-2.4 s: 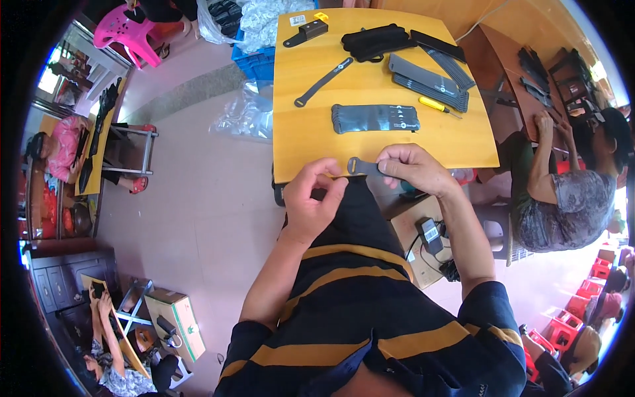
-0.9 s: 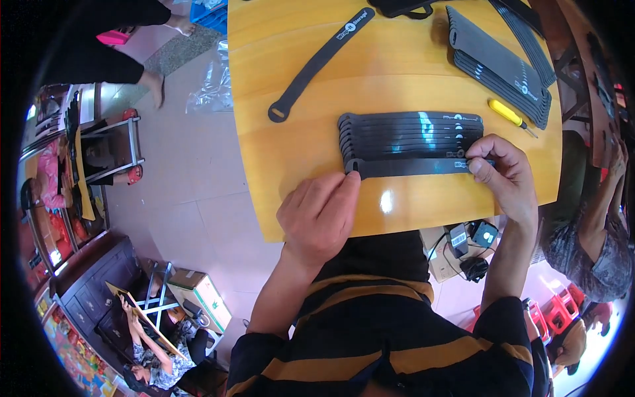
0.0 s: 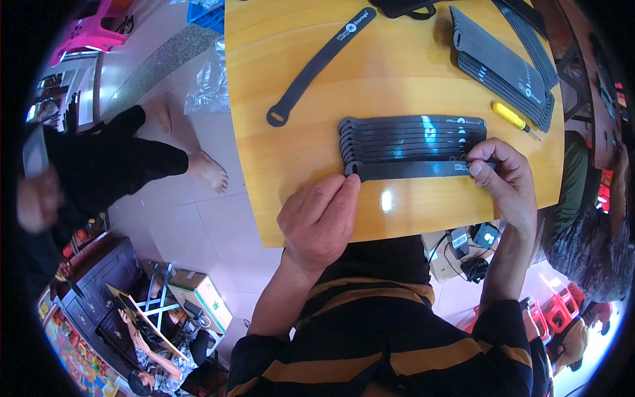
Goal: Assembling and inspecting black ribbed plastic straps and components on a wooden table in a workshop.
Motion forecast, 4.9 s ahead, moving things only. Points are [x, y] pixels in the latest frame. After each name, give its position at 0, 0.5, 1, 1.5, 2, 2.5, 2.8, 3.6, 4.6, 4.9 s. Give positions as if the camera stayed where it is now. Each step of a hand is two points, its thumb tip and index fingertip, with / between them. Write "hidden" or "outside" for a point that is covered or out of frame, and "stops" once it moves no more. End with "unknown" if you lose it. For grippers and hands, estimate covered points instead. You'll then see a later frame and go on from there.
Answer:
right hand: [470, 168]/[471, 163] [470, 168]/[472, 163] [469, 168]/[471, 163] [469, 166]/[472, 163] [467, 165]/[473, 164] [463, 161]/[473, 164] [469, 160]/[479, 165] [470, 160]/[474, 158] [467, 154]/[483, 163] [481, 148]/[491, 146]

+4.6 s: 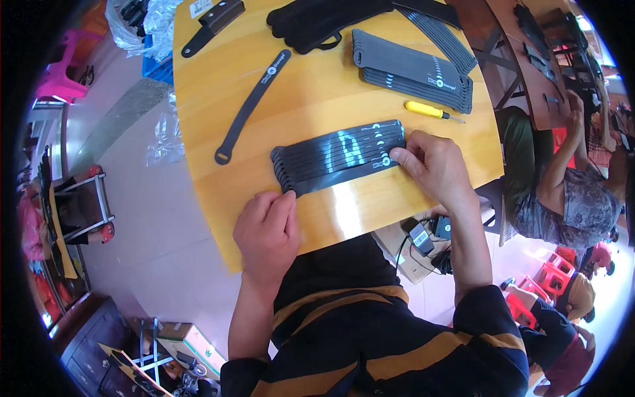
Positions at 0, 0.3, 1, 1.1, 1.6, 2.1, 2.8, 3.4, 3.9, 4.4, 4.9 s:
black strap with loop end: [248, 105] [248, 105] [248, 105] [248, 105] [248, 105] [248, 105] [248, 105] [248, 105] [229, 89] [222, 192] [358, 275]
left hand: [291, 203]/[292, 196] [290, 211]/[292, 196] [325, 222]/[308, 177] [325, 223]/[307, 176] [316, 220]/[287, 180] [305, 216]/[289, 178] [307, 214]/[287, 178] [277, 182]/[244, 147] [219, 127]/[195, 125] [218, 202]/[211, 205] [320, 279]/[315, 277]
right hand: [394, 155]/[412, 158] [405, 145]/[415, 141] [344, 221]/[354, 158] [359, 209]/[379, 147] [373, 185]/[409, 135] [295, 226]/[297, 162] [354, 200]/[364, 141] [408, 167]/[427, 130] [425, 157]/[427, 138] [419, 166]/[426, 138] [386, 265]/[382, 250]

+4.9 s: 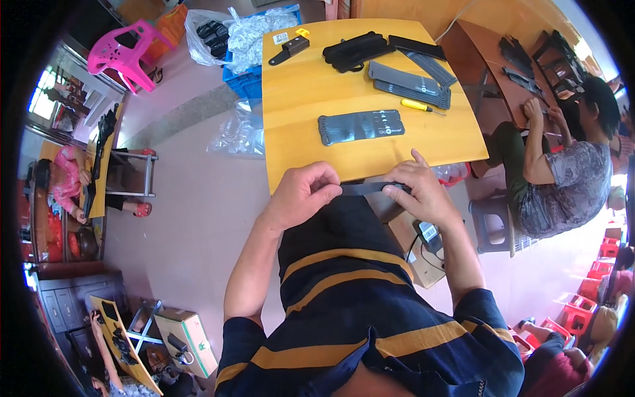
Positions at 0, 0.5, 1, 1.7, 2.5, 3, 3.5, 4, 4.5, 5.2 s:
black strap with loop end: [365, 188] [362, 167] [360, 151] [362, 153] [360, 149] [361, 141] stops
left hand: [338, 191]/[334, 188] [318, 162]/[318, 155] [325, 169]/[324, 153] [325, 167]/[321, 153] [324, 163]/[325, 157] stops
right hand: [387, 189]/[385, 184] [381, 169]/[382, 174] [381, 153]/[381, 160] [379, 149]/[380, 157] [381, 149]/[383, 154] [388, 139]/[391, 139] stops

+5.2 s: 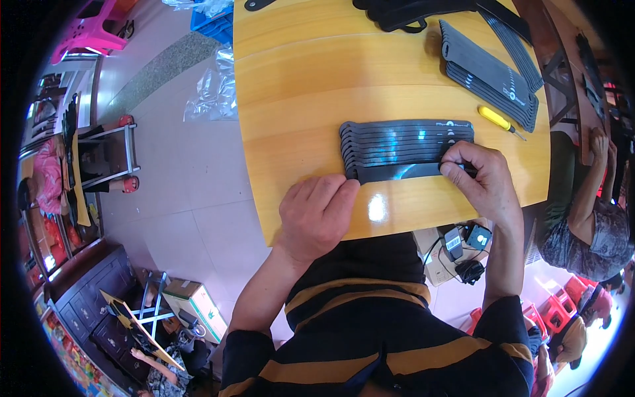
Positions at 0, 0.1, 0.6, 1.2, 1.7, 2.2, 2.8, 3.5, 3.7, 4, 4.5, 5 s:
left hand: [346, 190]/[353, 185] [347, 190]/[352, 185] [348, 189]/[352, 185] [349, 188]/[352, 184] [347, 188]/[351, 184] [346, 196]/[352, 189] [411, 247]/[408, 188] [409, 243]/[410, 187] [405, 241]/[406, 186] [401, 240]/[405, 186] [399, 239]/[402, 183] [392, 225]/[402, 178]
right hand: [444, 168]/[450, 168] [444, 167]/[450, 168] [444, 168]/[450, 169] [444, 169]/[452, 168] [444, 167]/[452, 168] [442, 167]/[450, 169] [442, 169]/[451, 169] [443, 166]/[453, 168] [453, 164]/[462, 168] [465, 164]/[472, 169] [474, 155]/[484, 145] [396, 225]/[423, 162]

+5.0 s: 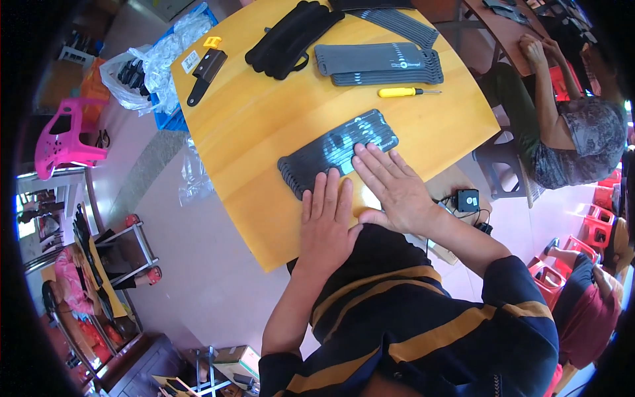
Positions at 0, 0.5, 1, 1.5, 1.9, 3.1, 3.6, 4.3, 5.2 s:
left hand: [361, 222]/[347, 181] [353, 216]/[350, 175] [396, 189]/[363, 140] [319, 219]/[274, 191] [316, 219]/[276, 191] [326, 244]/[280, 210] [296, 235]/[260, 196] [319, 61]/[309, 70] [335, 34]/[328, 38]
right hand: [360, 220]/[358, 161] [372, 187]/[386, 137] [369, 177]/[379, 131] [359, 188]/[373, 135] [328, 213]/[324, 159] [368, 9]/outside [395, 54]/[390, 21] [425, 68]/[422, 62] [357, 100]/[354, 79]

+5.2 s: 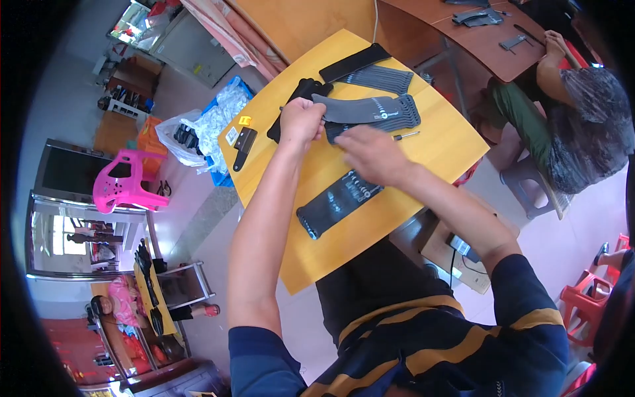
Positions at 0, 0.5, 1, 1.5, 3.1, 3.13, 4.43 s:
gray ribbed sheet of straps: [359, 110] [360, 106] [338, 155] [312, 214] [340, 201] [340, 201] [343, 205]
right hand: [348, 157]/[342, 141] [327, 163]/[342, 121] [329, 163]/[345, 122] [388, 158]/[369, 177] [382, 177]/[385, 179] stops

